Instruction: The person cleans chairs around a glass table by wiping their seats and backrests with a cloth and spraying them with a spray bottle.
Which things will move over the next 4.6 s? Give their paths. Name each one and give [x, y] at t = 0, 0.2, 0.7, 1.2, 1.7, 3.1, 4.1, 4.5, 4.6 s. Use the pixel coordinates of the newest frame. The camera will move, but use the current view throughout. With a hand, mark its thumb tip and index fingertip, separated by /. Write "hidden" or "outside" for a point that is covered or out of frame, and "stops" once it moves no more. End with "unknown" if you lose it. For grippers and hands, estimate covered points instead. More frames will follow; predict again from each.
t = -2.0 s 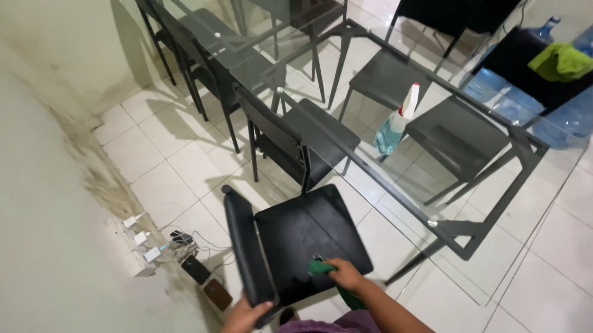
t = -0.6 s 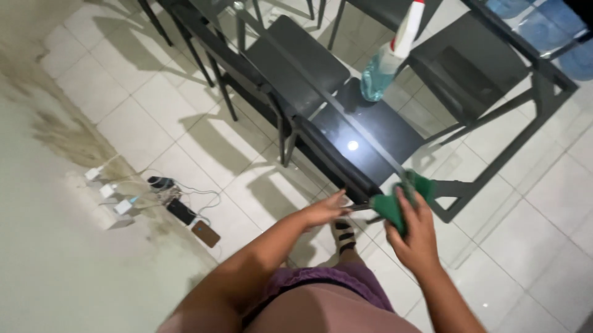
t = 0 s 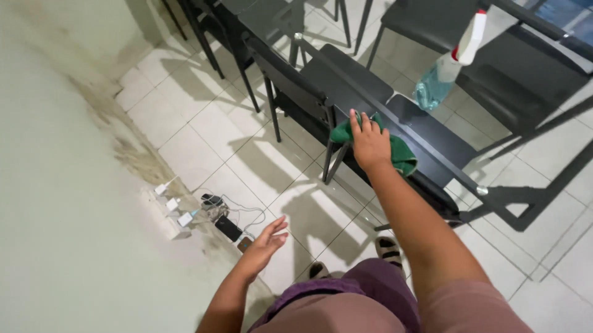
green cloth: [375, 143] [402, 164] [414, 182] [388, 146] [451, 199] [393, 157] [439, 195] [413, 222] [414, 204]
left hand: [284, 236]/[284, 217] [276, 231]/[278, 213] [305, 187]/[309, 170] [357, 131]/[368, 107] [352, 131]/[371, 120] [346, 131]/[364, 116] [346, 130]/[367, 116] [388, 166]/[419, 154] [394, 170]/[423, 163]
right hand: [361, 141]/[355, 112] [387, 165]/[378, 138] [400, 173]/[398, 150] [359, 147]/[359, 121] [419, 195]/[434, 170] [380, 152]/[383, 129] [427, 193]/[436, 170] [427, 226]/[449, 241] [430, 213]/[444, 227]

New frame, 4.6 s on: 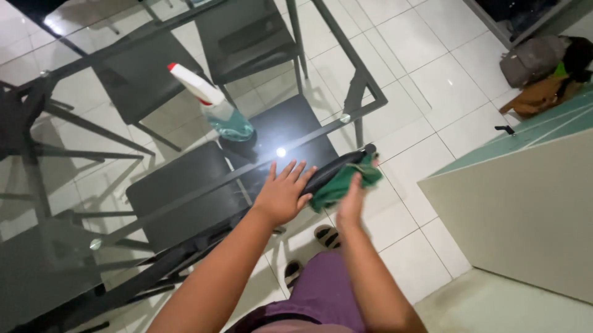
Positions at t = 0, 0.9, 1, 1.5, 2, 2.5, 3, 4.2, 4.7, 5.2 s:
green cloth: [345, 182] [341, 184] [353, 179] [314, 219] [323, 198] [307, 220] [314, 206] [357, 178] [289, 233] [301, 212]
left hand: [310, 196]/[312, 166] [311, 191]/[315, 166] [312, 190]/[315, 166] [313, 190]/[314, 166] [311, 190]/[314, 166] [313, 189]/[314, 165] [312, 188]/[314, 166] [271, 199]/[279, 184] [256, 199]/[262, 176] [258, 198]/[263, 175]
right hand: [360, 174]/[374, 164] [364, 164]/[353, 159] [367, 160]/[358, 156] [331, 188]/[334, 184] [336, 172]/[327, 168] [325, 191]/[324, 183] [330, 174]/[324, 171] [367, 167]/[369, 161] [297, 218]/[298, 207] [309, 192]/[313, 186]

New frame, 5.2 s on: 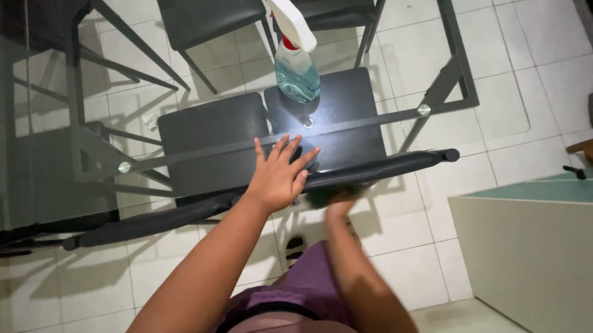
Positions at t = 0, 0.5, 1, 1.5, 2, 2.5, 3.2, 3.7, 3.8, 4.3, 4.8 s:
green cloth: [332, 195] [408, 182] [290, 212] [359, 190] [354, 200] [308, 201] [314, 199] [309, 210] [311, 204] [350, 209] [345, 196]
right hand: [347, 178]/[351, 172] [420, 174]/[424, 169] [291, 205]/[306, 189] [361, 185]/[385, 178] [351, 198]/[368, 187] [298, 205]/[303, 194] [294, 209]/[283, 198] [297, 220]/[291, 211] [295, 213]/[290, 206] [333, 207]/[325, 194] [326, 202]/[321, 191]

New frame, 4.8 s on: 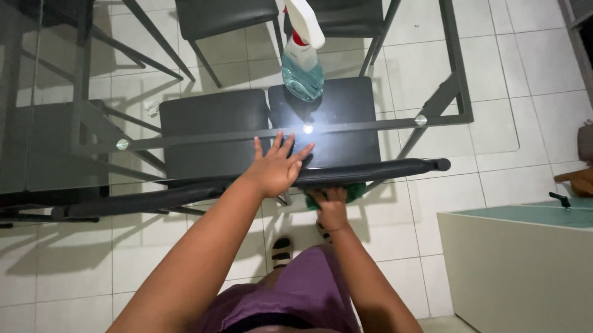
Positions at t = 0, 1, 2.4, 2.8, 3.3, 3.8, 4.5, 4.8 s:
green cloth: [335, 195] [364, 219] [392, 187] [419, 187] [379, 202] [398, 197] [440, 185] [430, 180]
left hand: [298, 162]/[311, 145] [385, 177]/[378, 149] [370, 168]/[359, 166] stops
right hand: [316, 200]/[312, 188] [368, 196]/[372, 191] [392, 181]/[401, 172] [413, 188]/[429, 182] [401, 176]/[393, 171] [386, 176]/[397, 171] [429, 189]/[463, 172] [426, 180]/[442, 163]

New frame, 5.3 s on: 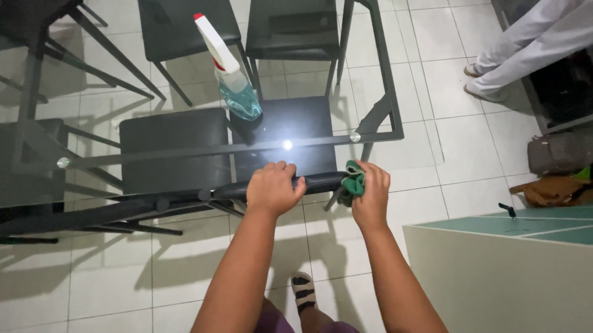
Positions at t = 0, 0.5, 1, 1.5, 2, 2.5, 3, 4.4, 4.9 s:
green cloth: [353, 182] [374, 189] [368, 185] [372, 183] [273, 165] [251, 183] [247, 194] hidden [357, 219]
left hand: [301, 179]/[290, 176] [301, 181]/[290, 177] [300, 180]/[289, 176] [307, 181]/[295, 177] [241, 194]/[229, 168] [211, 212]/[199, 198] [206, 211]/[203, 205] [235, 187]/[237, 180] [276, 189]/[273, 172]
right hand: [359, 183]/[360, 163] [380, 176]/[385, 163] [379, 164]/[375, 161] [378, 161]/[378, 151] [265, 149]/[271, 138] [212, 183]/[220, 173] [216, 204]/[211, 181] [251, 224]/[251, 212] [366, 212]/[370, 201]

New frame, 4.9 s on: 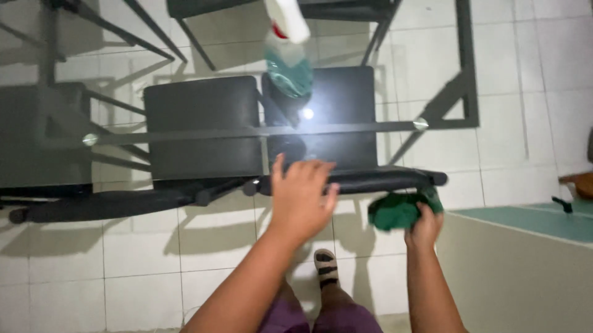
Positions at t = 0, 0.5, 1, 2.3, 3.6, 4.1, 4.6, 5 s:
green cloth: [402, 209] [384, 170] hidden [281, 228] [431, 202] [508, 211] [510, 144] [484, 94]
black padded chair: [324, 141] [324, 141] [324, 141] [324, 141] [320, 144] [334, 138] [349, 136] [364, 118]
left hand: [334, 186]/[330, 164] [385, 186]/[385, 164] [385, 190]/[388, 163] [263, 185]/[268, 180] [252, 172]/[253, 165] [320, 174]/[309, 154] [310, 159]/[269, 138] [302, 69]/[224, 59]
right hand: [414, 203]/[418, 191] [367, 175]/[370, 171] [362, 189]/[369, 180] [267, 197]/[261, 182] [442, 198]/[443, 166] [514, 197]/[519, 174] [509, 127]/[496, 104] [477, 121]/[452, 87]

